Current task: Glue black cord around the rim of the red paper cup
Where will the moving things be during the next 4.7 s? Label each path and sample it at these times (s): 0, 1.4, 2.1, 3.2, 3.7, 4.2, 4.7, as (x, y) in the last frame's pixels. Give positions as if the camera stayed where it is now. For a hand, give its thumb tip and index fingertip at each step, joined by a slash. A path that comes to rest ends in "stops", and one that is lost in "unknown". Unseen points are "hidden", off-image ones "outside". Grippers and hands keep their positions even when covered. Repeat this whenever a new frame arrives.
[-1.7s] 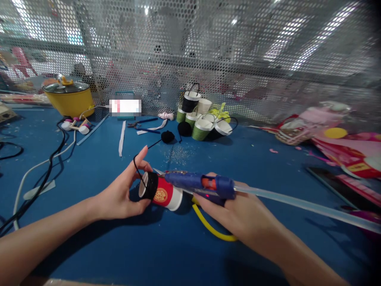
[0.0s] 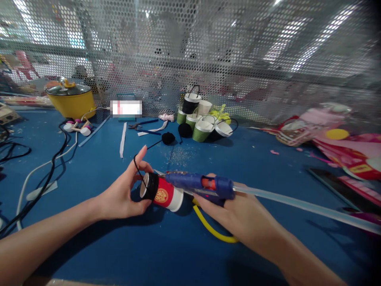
red and white paper cup: (163, 191) (163, 201) (168, 203) (167, 212) (168, 212) (162, 211) (172, 241)
blue hot glue gun: (201, 185) (200, 167) stops
black cord strand: (135, 160) (137, 163) (166, 166) (167, 170) (167, 170) (163, 171) (143, 163)
left hand: (150, 199)/(145, 146) (153, 199)/(144, 145) (153, 209)/(151, 149) (160, 208)/(158, 162) (161, 210)/(161, 161) (156, 206)/(158, 162) (163, 235)/(177, 185)
right hand: (198, 188)/(197, 195) (140, 181)/(142, 186) (159, 170)/(169, 177) (164, 184)/(168, 191) (165, 183)/(169, 191) (159, 185)/(162, 190) (137, 155)/(141, 158)

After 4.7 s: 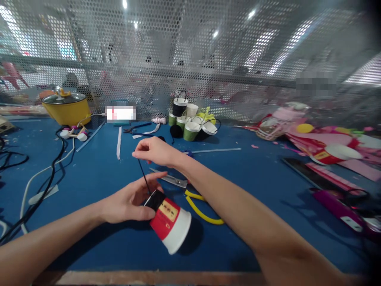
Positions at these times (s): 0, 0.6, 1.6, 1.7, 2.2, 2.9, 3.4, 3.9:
red and white paper cup: (167, 220) (159, 188) (156, 178) (154, 176) (157, 183) (156, 184) (153, 181) (154, 182)
blue hot glue gun: (186, 156) (184, 157) (179, 149) (179, 149) (185, 156) (182, 157) (181, 175) (183, 177)
ball of black cord: (161, 139) (161, 139) (146, 128) stops
black cord strand: (139, 161) (127, 163) (124, 156) (122, 154) (126, 159) stops
left hand: (160, 214)/(170, 176) (149, 185)/(132, 143) (145, 174)/(127, 141) (144, 172)/(126, 140) (148, 181)/(132, 142) (147, 187)/(134, 144) (147, 182)/(132, 142) (147, 184)/(133, 143)
right hand: (134, 154)/(138, 157) (192, 167)/(192, 167) unknown

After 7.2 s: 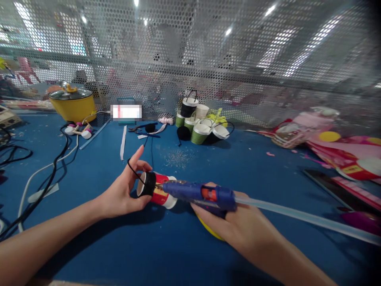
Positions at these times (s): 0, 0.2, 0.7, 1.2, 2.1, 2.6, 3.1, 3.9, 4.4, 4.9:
red and white paper cup: (158, 190) (159, 192) (160, 192) (160, 193) (166, 206) (167, 208) (167, 208) (167, 201) stops
blue hot glue gun: (201, 194) (201, 189) (197, 168) (190, 159) (197, 167) stops
black cord strand: (130, 164) (130, 165) (131, 167) (131, 164) (166, 168) (167, 167) (163, 172) stops
left hand: (151, 196)/(142, 145) (150, 199)/(144, 147) (150, 200)/(144, 149) (151, 197)/(141, 147) (155, 208)/(150, 151) (155, 211)/(151, 154) (153, 214)/(151, 158) (160, 204)/(155, 159) (161, 213)/(158, 161) (161, 210)/(157, 161)
right hand: (197, 199)/(194, 208) (199, 193)/(193, 202) (188, 178)/(196, 186) (187, 158)/(195, 166) (159, 175)/(169, 182) (160, 172)/(168, 180) (160, 179)/(166, 186) (164, 176)/(168, 184) stops

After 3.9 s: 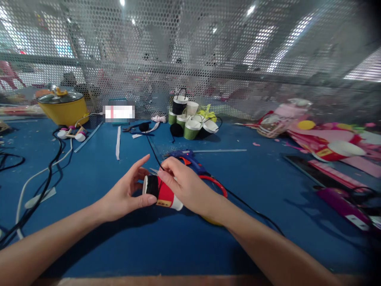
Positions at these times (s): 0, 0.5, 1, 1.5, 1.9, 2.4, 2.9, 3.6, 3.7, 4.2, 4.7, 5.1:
red and white paper cup: (164, 193) (165, 195) (163, 196) (160, 195) (157, 199) (161, 197) (162, 200) (157, 187) (157, 186) (153, 182) stops
blue hot glue gun: (190, 160) (190, 160) (190, 160) (190, 160) (190, 160) (190, 160) (190, 160) (186, 149) (188, 155) (191, 183) (188, 184) (188, 186)
black cord strand: (159, 164) (157, 166) (157, 165) (155, 165) (152, 167) (153, 164) (139, 160) (133, 155) (133, 154) stops
left hand: (157, 195)/(150, 156) (158, 204)/(153, 157) (158, 201)/(152, 157) (156, 199)/(153, 157) (154, 195)/(153, 159) (154, 196)/(151, 162) (155, 203)/(147, 150) (151, 191)/(137, 146) (150, 191)/(137, 146) (148, 185)/(132, 143) (148, 187)/(134, 143) (149, 187)/(136, 144)
right hand: (159, 171)/(163, 178) (157, 171)/(163, 178) (157, 172)/(165, 180) (156, 172)/(163, 181) (153, 178)/(155, 183) (153, 169)/(156, 174) (180, 143)/(173, 142) (190, 162)/(190, 162) (187, 168)/(190, 170) (188, 190)/(193, 197) stops

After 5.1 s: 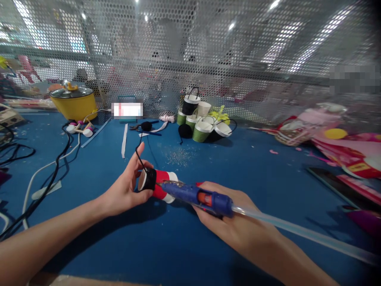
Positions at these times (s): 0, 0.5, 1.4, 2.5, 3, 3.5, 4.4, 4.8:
red and white paper cup: (159, 186) (160, 188) (162, 191) (160, 189) (159, 185) (160, 190) (159, 186) (160, 194)
blue hot glue gun: (199, 197) (200, 188) (201, 185) (203, 194) (198, 204) (202, 189) (190, 152) (195, 161)
black cord strand: (137, 153) (139, 155) (142, 161) (138, 156) (137, 155) (138, 157) (135, 154) (139, 158)
left hand: (153, 190)/(142, 143) (152, 194)/(145, 145) (150, 199)/(151, 152) (152, 196)/(144, 145) (153, 193)/(143, 144) (152, 197)/(145, 146) (152, 191)/(142, 142) (154, 196)/(144, 143)
right hand: (195, 200)/(201, 209) (196, 195)/(203, 202) (201, 193)/(196, 201) (200, 199)/(202, 209) (201, 207)/(202, 215) (201, 195)/(196, 202) (190, 154)/(199, 164) (146, 173)/(146, 174)

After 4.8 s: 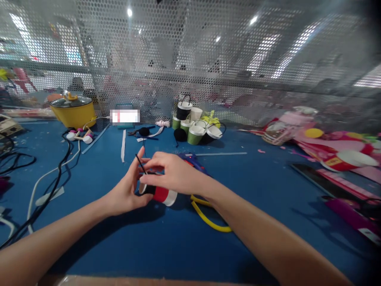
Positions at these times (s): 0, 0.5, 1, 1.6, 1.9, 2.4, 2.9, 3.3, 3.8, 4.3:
black cord strand: (139, 161) (160, 163) (160, 165) (156, 167) (157, 167) (154, 167) (152, 168) (152, 168) (151, 168) (148, 167)
left hand: (154, 195)/(143, 147) (156, 200)/(145, 149) (155, 203)/(148, 151) (159, 194)/(156, 161) (157, 198)/(157, 160) (156, 195)/(154, 161) (153, 194)/(154, 163) (155, 194)/(155, 163) (156, 190)/(154, 178) (152, 189)/(149, 176)
right hand: (147, 174)/(146, 176) (158, 166)/(162, 170) (160, 171)/(164, 177) (160, 172)/(164, 177) (159, 172)/(163, 177) (159, 173)/(161, 178) (156, 176)/(156, 180) (157, 174)/(158, 179) (156, 175)/(157, 180) (153, 178)/(153, 182)

